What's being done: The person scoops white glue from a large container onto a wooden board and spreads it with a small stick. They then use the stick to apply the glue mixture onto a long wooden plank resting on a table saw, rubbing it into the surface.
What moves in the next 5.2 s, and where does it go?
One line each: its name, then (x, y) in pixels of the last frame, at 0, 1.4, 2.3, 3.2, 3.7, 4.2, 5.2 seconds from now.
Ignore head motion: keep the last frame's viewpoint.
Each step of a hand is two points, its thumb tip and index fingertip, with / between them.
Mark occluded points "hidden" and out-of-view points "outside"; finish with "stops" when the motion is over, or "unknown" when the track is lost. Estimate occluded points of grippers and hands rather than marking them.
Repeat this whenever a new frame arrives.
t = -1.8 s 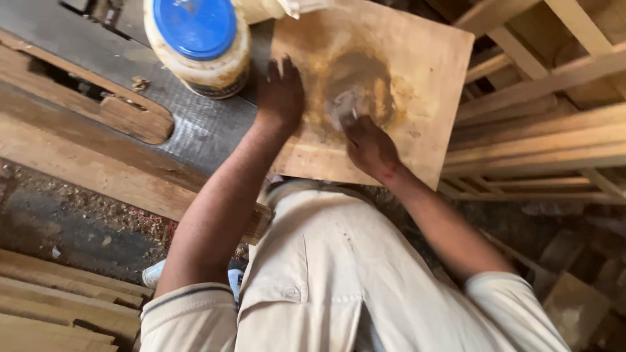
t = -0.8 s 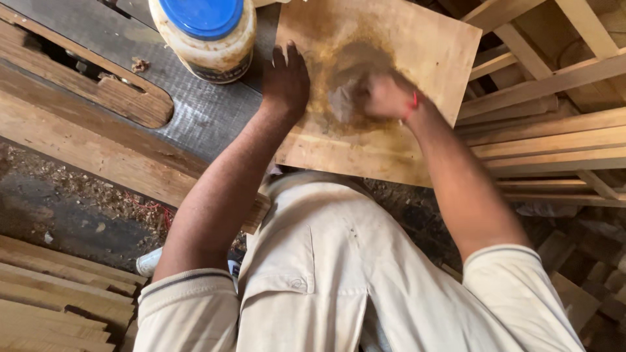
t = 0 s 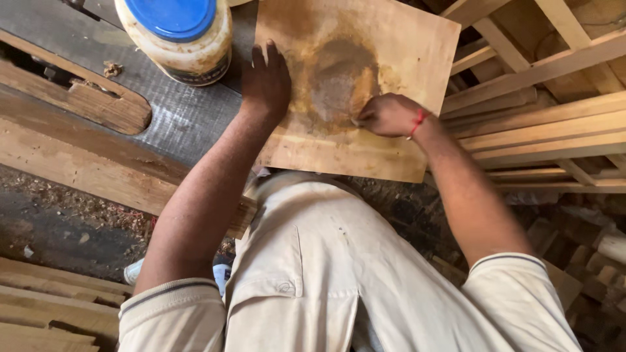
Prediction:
small white scraper: (360, 120) (355, 117) (346, 118) (333, 98) (320, 124) (324, 141) (106, 285)
left hand: (280, 75)/(277, 50) (281, 72)/(278, 47) (280, 65)/(270, 43) (275, 85)/(269, 66) (239, 305)/(238, 308) (226, 320)/(229, 324) outside
right hand: (365, 120)/(364, 120) (361, 122)/(354, 110) (348, 131)/(343, 117) (338, 131)/(330, 111) (321, 136)/(313, 131) (334, 139)/(316, 130) (114, 299)/(110, 265)

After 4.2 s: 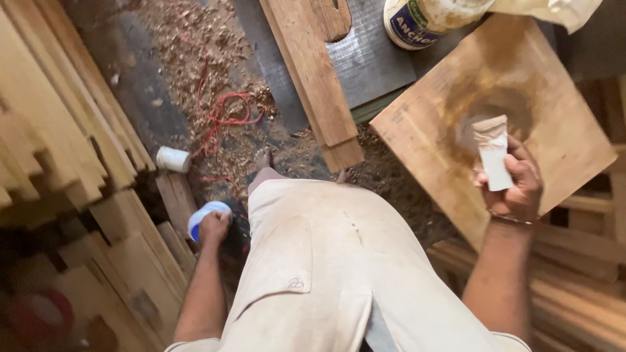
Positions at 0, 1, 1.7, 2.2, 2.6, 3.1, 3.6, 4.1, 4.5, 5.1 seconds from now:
small white scraper: (494, 153) (277, 71) (263, 25) outside (305, 49) (296, 28) (286, 33) outside (302, 44) (299, 16)
long wooden plank: (303, 54) (303, 54) outside outside outside outside outside outside outside outside
left hand: (229, 209)/(225, 214) outside outside outside outside outside outside outside outside outside
right hand: (508, 157)/(497, 139) (275, 83)/(291, 63) (241, 43)/(262, 25) (275, 15)/outside (289, 72)/(302, 50) (276, 38)/(296, 24) (276, 44)/(292, 24) (281, 26)/outside (292, 58)/(298, 47) (291, 29)/(301, 19)

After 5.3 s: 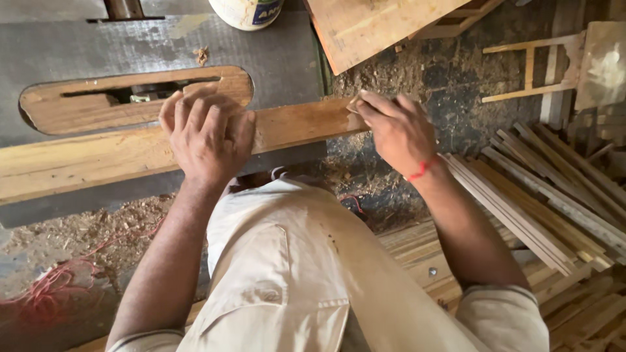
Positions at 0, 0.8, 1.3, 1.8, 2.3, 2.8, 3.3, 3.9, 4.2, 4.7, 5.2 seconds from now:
small white scraper: (356, 104) (379, 102) (405, 108) (336, 154) (333, 124) (341, 125) (428, 127) (448, 130) (430, 131) (292, 150) (276, 145)
long wooden plank: (161, 149) (172, 156) (173, 147) (142, 166) (101, 156) (116, 149) (178, 152) (187, 164) (179, 160) (154, 162) (127, 159)
left hand: (246, 112)/(232, 107) (240, 140)/(229, 140) (227, 181)/(218, 184) (190, 134)/(172, 130) (177, 123)/(157, 117) (166, 118)/(148, 114) (336, 150)/(318, 108) (341, 157)/(346, 118) (245, 191)/(244, 147) (239, 189)/(245, 162) (162, 137)/(136, 117)
right hand: (375, 122)/(363, 110) (389, 102)/(371, 105) (433, 120)/(415, 111) (345, 167)/(335, 149) (344, 147)/(336, 126) (357, 137)/(336, 131) (446, 141)/(436, 126) (461, 140)/(455, 127) (446, 141)/(440, 130) (311, 174)/(302, 150) (286, 170)/(280, 143)

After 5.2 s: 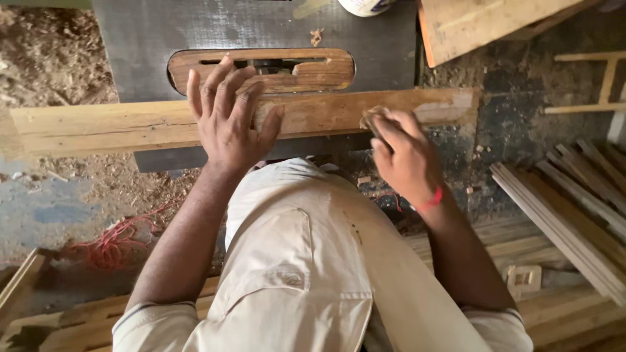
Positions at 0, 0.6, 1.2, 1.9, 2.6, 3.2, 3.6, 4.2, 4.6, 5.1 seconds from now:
small white scraper: (372, 120) (379, 103) (344, 111) (385, 90) (344, 104) (334, 103) (316, 125) (336, 136) (319, 122) (294, 116)
long wooden plank: (245, 119) (227, 111) (229, 104) (223, 108) (231, 107) (225, 111) (215, 114) (214, 112) (208, 110) (208, 111)
left hand: (275, 102)/(260, 83) (266, 98)/(255, 81) (269, 92)/(258, 76) (264, 96)/(253, 81) (260, 109)/(243, 86) (256, 106)/(238, 84) (251, 104)/(233, 82) stops
right hand: (377, 144)/(376, 118) (383, 121)/(382, 99) (373, 127)/(348, 116) (406, 108)/(383, 105) (351, 131)/(349, 109) (344, 125)/(342, 106) (312, 138)/(312, 115) (338, 157)/(331, 133) (324, 150)/(318, 128) (298, 144)/(291, 116)

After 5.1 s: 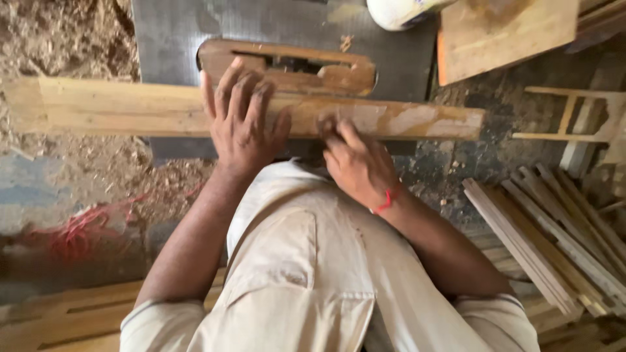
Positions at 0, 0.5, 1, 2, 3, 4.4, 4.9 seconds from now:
small white scraper: (328, 127) (382, 117) (352, 144) (411, 145) (262, 117) (249, 99) (274, 102)
long wooden plank: (245, 113) (260, 120) (285, 132) (237, 123) (266, 98) (228, 91) (234, 95)
left hand: (285, 108)/(272, 88) (286, 107)/(270, 90) (268, 140)/(252, 132) (189, 153)/(175, 147) (98, 116)/(13, 49) (152, 122)/(84, 34) (151, 123)/(88, 35)
right hand: (328, 154)/(324, 127) (401, 138)/(378, 128) (363, 165)/(358, 158) (430, 154)/(413, 143) (265, 138)/(265, 112) (254, 115)/(255, 91) (281, 119)/(281, 95)

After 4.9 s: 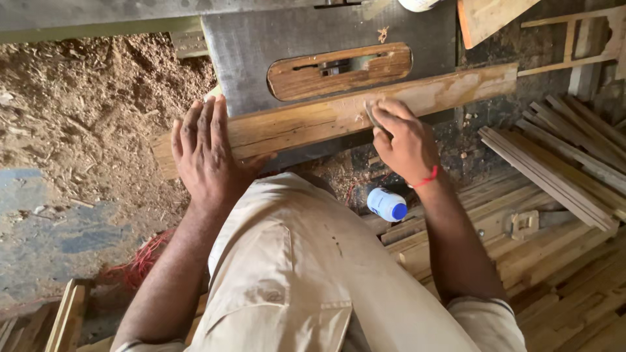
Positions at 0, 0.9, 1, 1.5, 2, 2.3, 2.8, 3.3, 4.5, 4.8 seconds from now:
small white scraper: (372, 114) (364, 146) (365, 146) (359, 126) (382, 123) (357, 125) (322, 134) (308, 132) (320, 122) (311, 129)
left hand: (270, 158)/(218, 100) (270, 154)/(221, 98) (270, 154)/(220, 98) (270, 154)/(221, 99) (268, 154)/(220, 99) (268, 158)/(218, 102) (268, 159)/(220, 101) (259, 162)/(205, 102) (247, 162)/(178, 114) (246, 161)/(178, 113)
right hand: (381, 128)/(377, 106) (375, 143)/(367, 133) (376, 146)/(368, 137) (366, 148)/(365, 123) (386, 141)/(382, 120) (367, 145)/(361, 123) (328, 155)/(325, 131) (318, 156)/(313, 132) (327, 146)/(324, 123) (325, 150)/(319, 126)

